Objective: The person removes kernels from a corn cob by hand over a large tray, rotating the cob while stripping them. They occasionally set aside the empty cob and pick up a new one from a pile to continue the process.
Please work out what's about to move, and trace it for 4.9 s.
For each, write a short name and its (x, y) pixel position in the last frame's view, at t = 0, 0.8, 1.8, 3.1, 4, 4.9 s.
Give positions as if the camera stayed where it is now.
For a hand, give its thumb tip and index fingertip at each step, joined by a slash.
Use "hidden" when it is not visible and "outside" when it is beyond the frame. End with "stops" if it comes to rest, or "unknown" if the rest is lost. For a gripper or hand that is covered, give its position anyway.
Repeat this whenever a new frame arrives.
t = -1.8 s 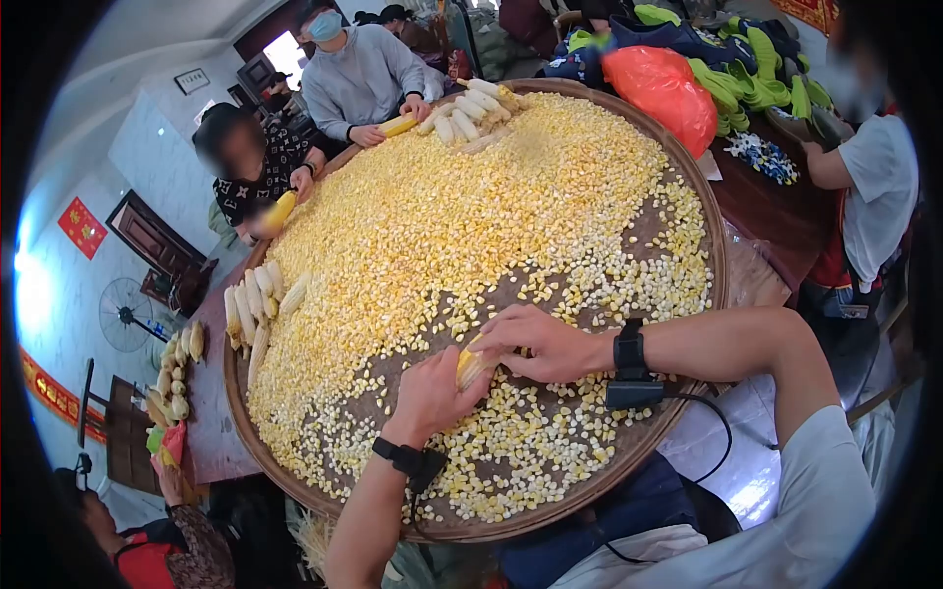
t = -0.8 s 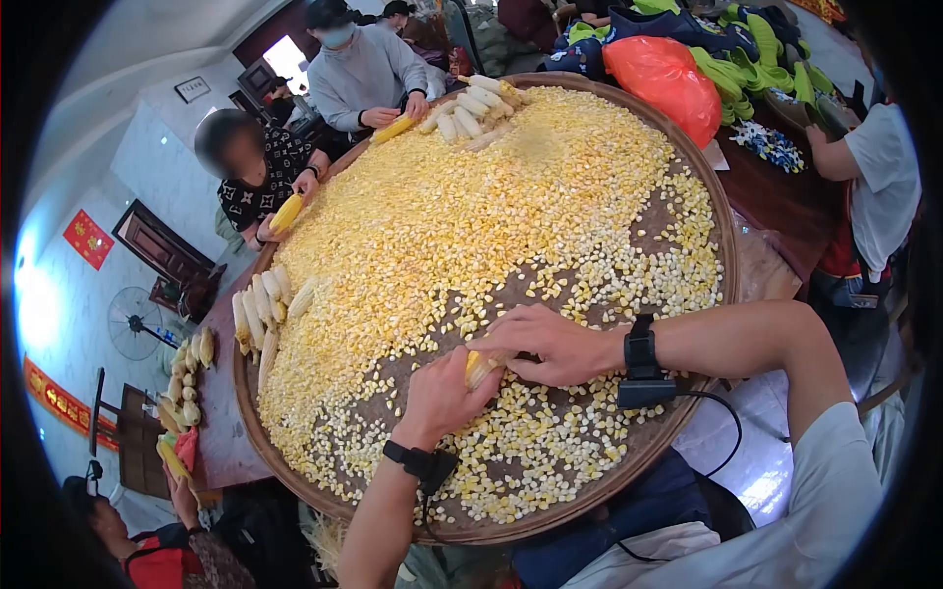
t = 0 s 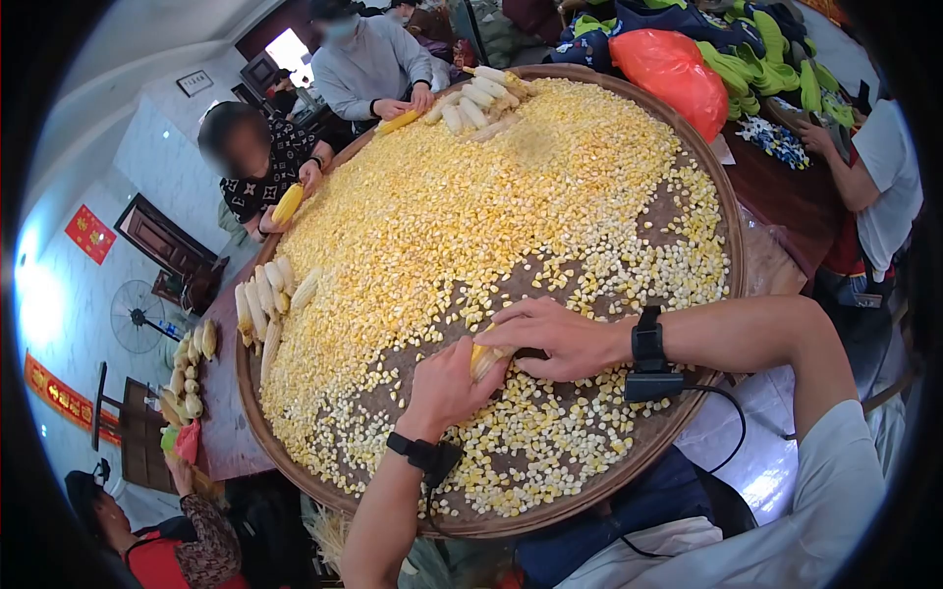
left hand: (503, 365)/(475, 352) (503, 364)/(472, 356) (505, 365)/(474, 356) (505, 367)/(476, 358) (492, 379)/(464, 364) (502, 377)/(467, 375)
right hand: (524, 363)/(479, 343) (524, 361)/(482, 332) (524, 371)/(477, 342) (529, 383)/(474, 351) (522, 369)/(480, 343) (527, 354)/(481, 340)

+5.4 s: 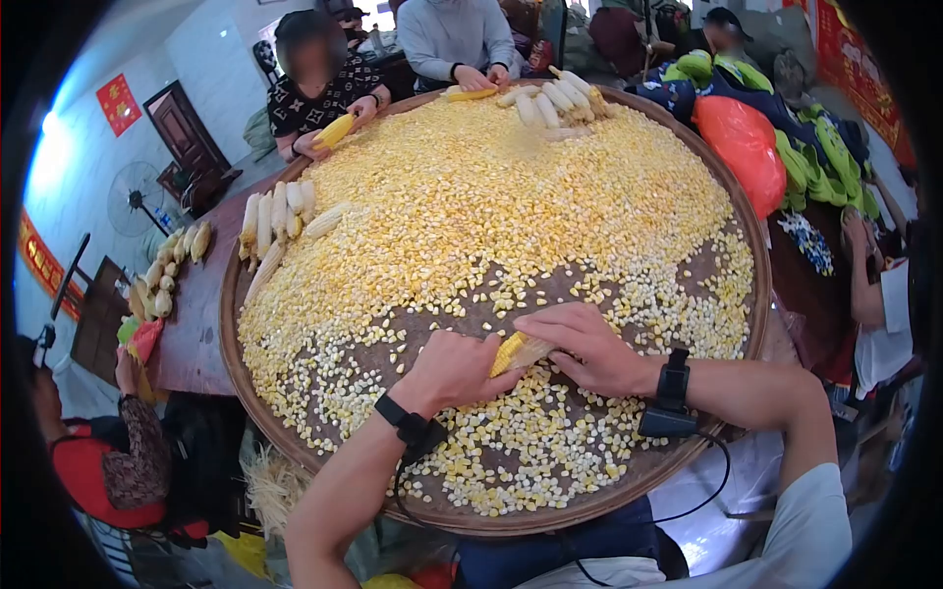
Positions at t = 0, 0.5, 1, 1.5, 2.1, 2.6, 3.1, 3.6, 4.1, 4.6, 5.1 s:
right hand: (554, 355)/(519, 325) (550, 356)/(520, 328) (549, 367)/(513, 334) (547, 364)/(527, 312) (544, 366)/(527, 307) (546, 369)/(526, 313) (547, 371)/(521, 317) (547, 375)/(519, 327) (544, 386)/(512, 344) (544, 380)/(512, 339) (546, 375)/(518, 337)

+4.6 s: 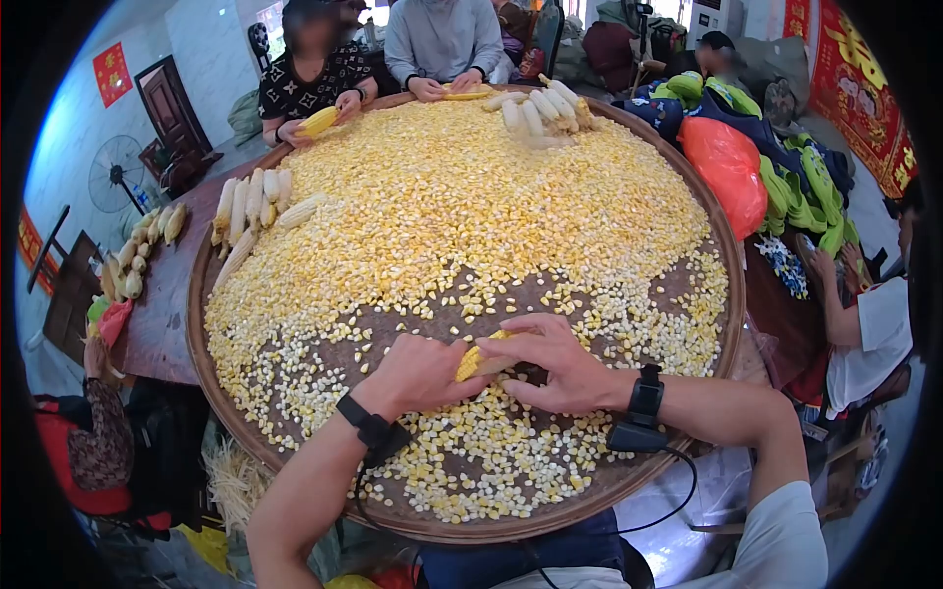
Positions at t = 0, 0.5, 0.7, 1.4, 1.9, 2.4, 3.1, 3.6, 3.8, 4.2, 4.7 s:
right hand: (511, 388)/(480, 345) (513, 383)/(486, 344) (514, 379)/(490, 332) (517, 354)/(502, 320) (509, 391)/(482, 338) (511, 383)/(484, 348) (511, 393)/(478, 353) (512, 397)/(476, 361) (512, 396)/(480, 358) (513, 400)/(474, 368) (512, 394)/(479, 376)

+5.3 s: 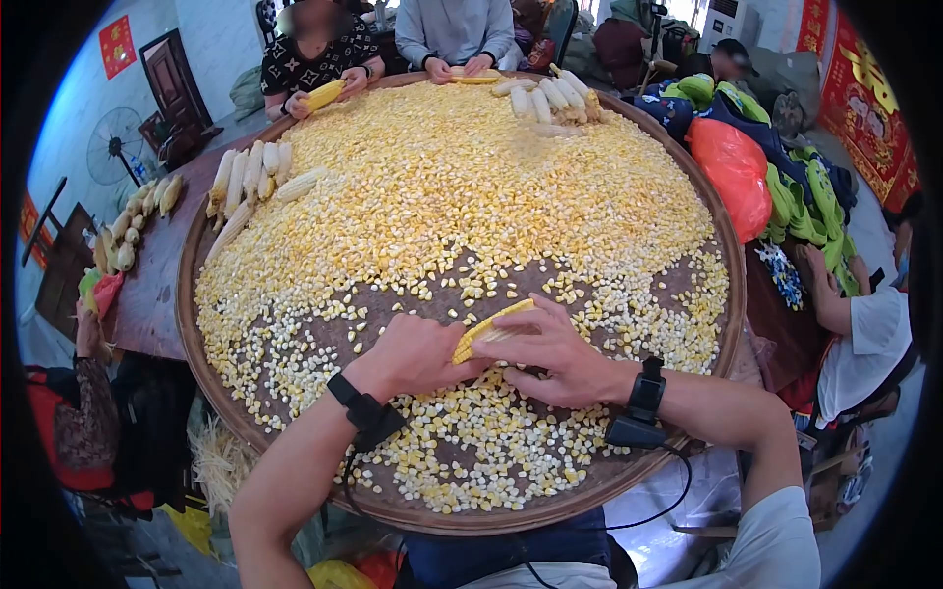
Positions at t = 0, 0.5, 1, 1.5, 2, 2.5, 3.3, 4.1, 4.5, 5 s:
right hand: (514, 377)/(478, 352) (513, 379)/(480, 353) (514, 380)/(475, 355) (514, 379)/(477, 359) (516, 383)/(471, 363) (513, 381)/(476, 363) (519, 377)/(475, 366) (515, 377)/(480, 351) (513, 378)/(482, 355) (517, 364)/(492, 323)

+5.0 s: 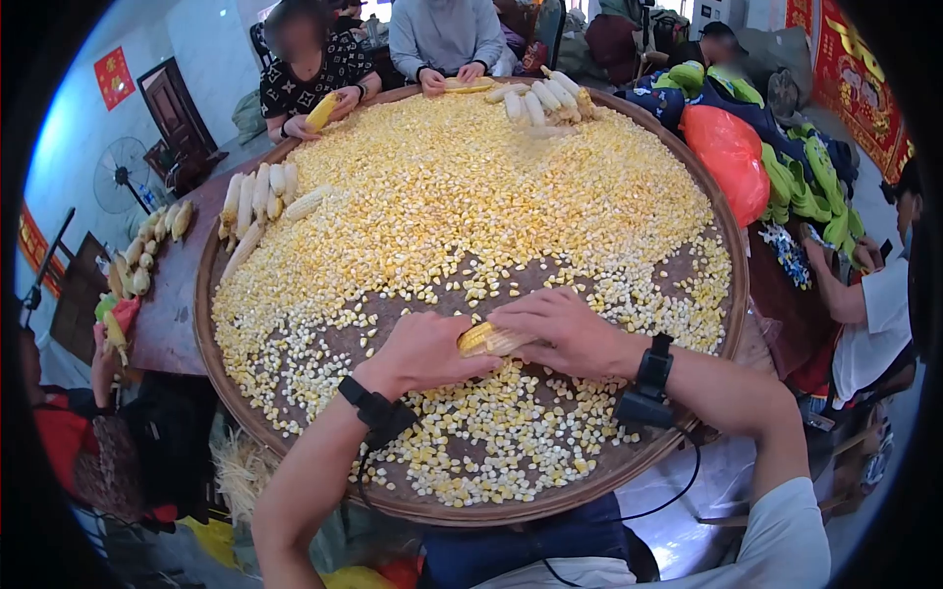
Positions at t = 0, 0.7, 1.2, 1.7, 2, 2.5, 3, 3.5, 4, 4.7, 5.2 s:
left hand: (498, 366)/(459, 345) (499, 361)/(469, 340) (495, 362)/(463, 345) (495, 361)/(481, 340) (498, 361)/(485, 340) (494, 363)/(474, 341) (496, 363)/(463, 348) (498, 363)/(463, 349) (494, 367)/(472, 348) (496, 367)/(458, 352) (484, 368)/(463, 349)
right hand: (521, 359)/(493, 321) (518, 360)/(490, 327) (514, 358)/(489, 333) (515, 358)/(482, 332) (516, 356)/(489, 328) (516, 360)/(484, 326) (518, 361)/(485, 336) (517, 369)/(479, 344) (520, 369)/(476, 343) (518, 372)/(473, 348) (519, 379)/(472, 356)

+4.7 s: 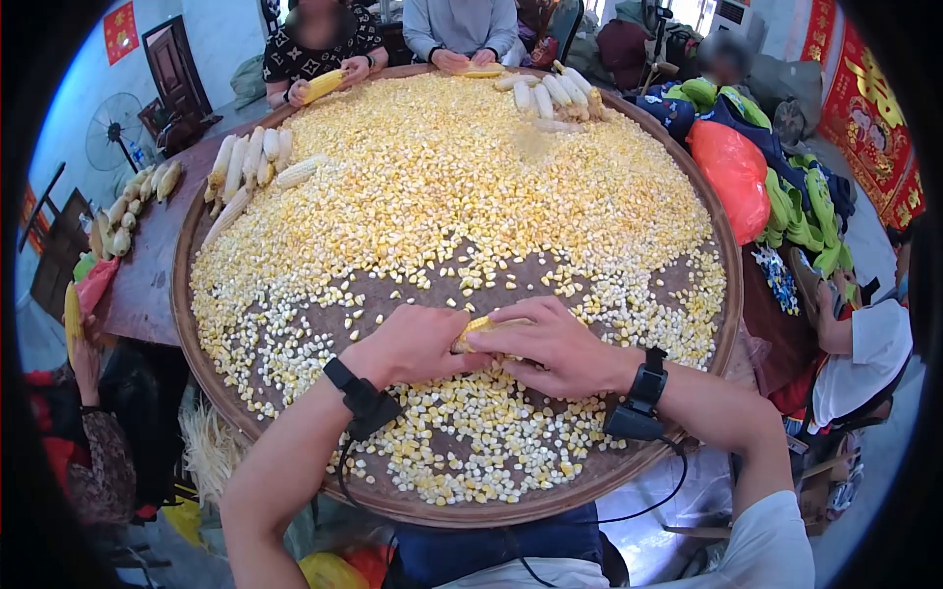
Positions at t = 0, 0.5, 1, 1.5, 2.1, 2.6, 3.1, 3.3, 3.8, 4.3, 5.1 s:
right hand: (512, 369)/(470, 341) (512, 376)/(468, 349) (517, 376)/(466, 360) (504, 380)/(462, 353) (504, 372)/(474, 333) (508, 353)/(485, 315) (510, 351)/(501, 319) (510, 352)/(499, 312) (508, 353)/(491, 312) stops

